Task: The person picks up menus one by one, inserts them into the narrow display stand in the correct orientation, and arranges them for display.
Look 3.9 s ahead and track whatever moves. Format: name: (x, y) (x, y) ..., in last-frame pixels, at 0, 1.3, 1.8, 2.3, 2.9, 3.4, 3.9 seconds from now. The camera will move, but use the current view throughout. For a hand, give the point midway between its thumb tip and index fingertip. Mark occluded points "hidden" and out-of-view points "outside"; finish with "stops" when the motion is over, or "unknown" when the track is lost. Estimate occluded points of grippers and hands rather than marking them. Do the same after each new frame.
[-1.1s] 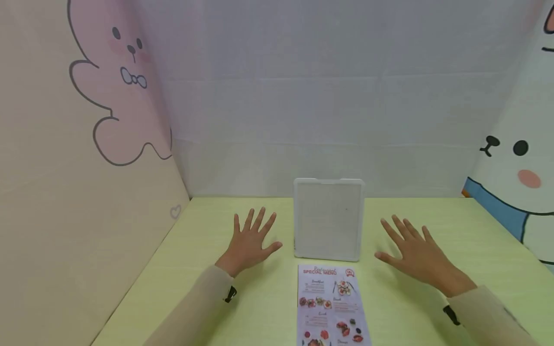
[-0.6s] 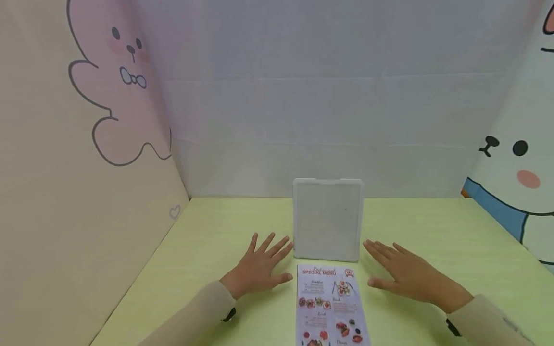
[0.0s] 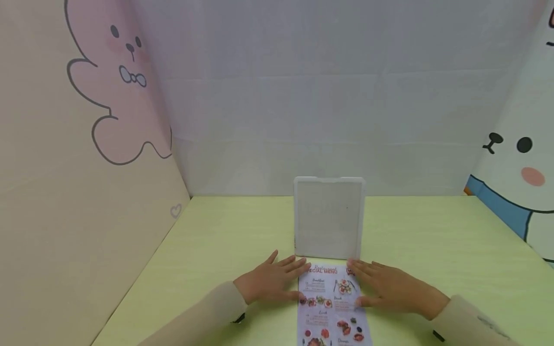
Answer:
printed special menu sheet: (332, 309) (332, 309) (333, 307) (333, 307) (333, 304) (333, 300) (332, 295)

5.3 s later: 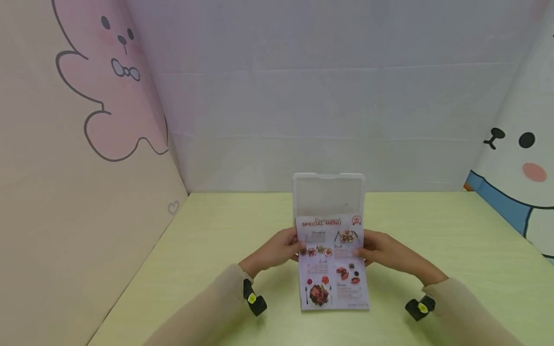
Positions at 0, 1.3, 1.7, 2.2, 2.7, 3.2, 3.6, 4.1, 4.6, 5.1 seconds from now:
printed special menu sheet: (332, 261) (335, 223) (331, 215) (328, 199) (328, 186) (333, 169) (332, 160) (330, 155) (328, 149) (329, 149)
left hand: (310, 238) (312, 210) (307, 205) (301, 192) (301, 182) (306, 175) (304, 163) (303, 155) (300, 148) (302, 145)
right hand: (348, 245) (351, 226) (346, 216) (345, 207) (346, 192) (354, 176) (353, 168) (354, 159) (353, 150) (357, 141)

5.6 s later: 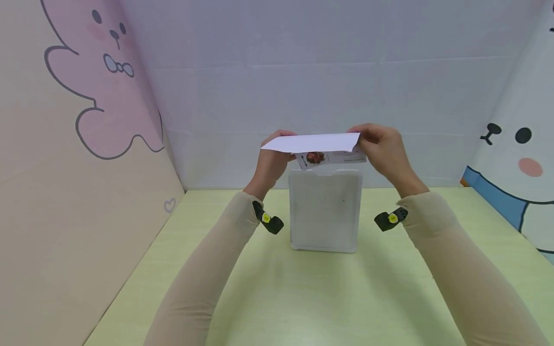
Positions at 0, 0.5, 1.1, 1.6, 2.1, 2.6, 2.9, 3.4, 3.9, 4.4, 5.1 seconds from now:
printed special menu sheet: (323, 146) (322, 145) (321, 146) (321, 148) (321, 148) (321, 149) (321, 152) (323, 154) (324, 156) stops
left hand: (293, 138) (296, 140) (295, 143) (294, 148) (294, 150) (295, 152) (295, 154) (296, 154) (297, 157) stops
right hand: (352, 137) (350, 137) (349, 141) (345, 145) (344, 149) (344, 152) (343, 155) (344, 158) stops

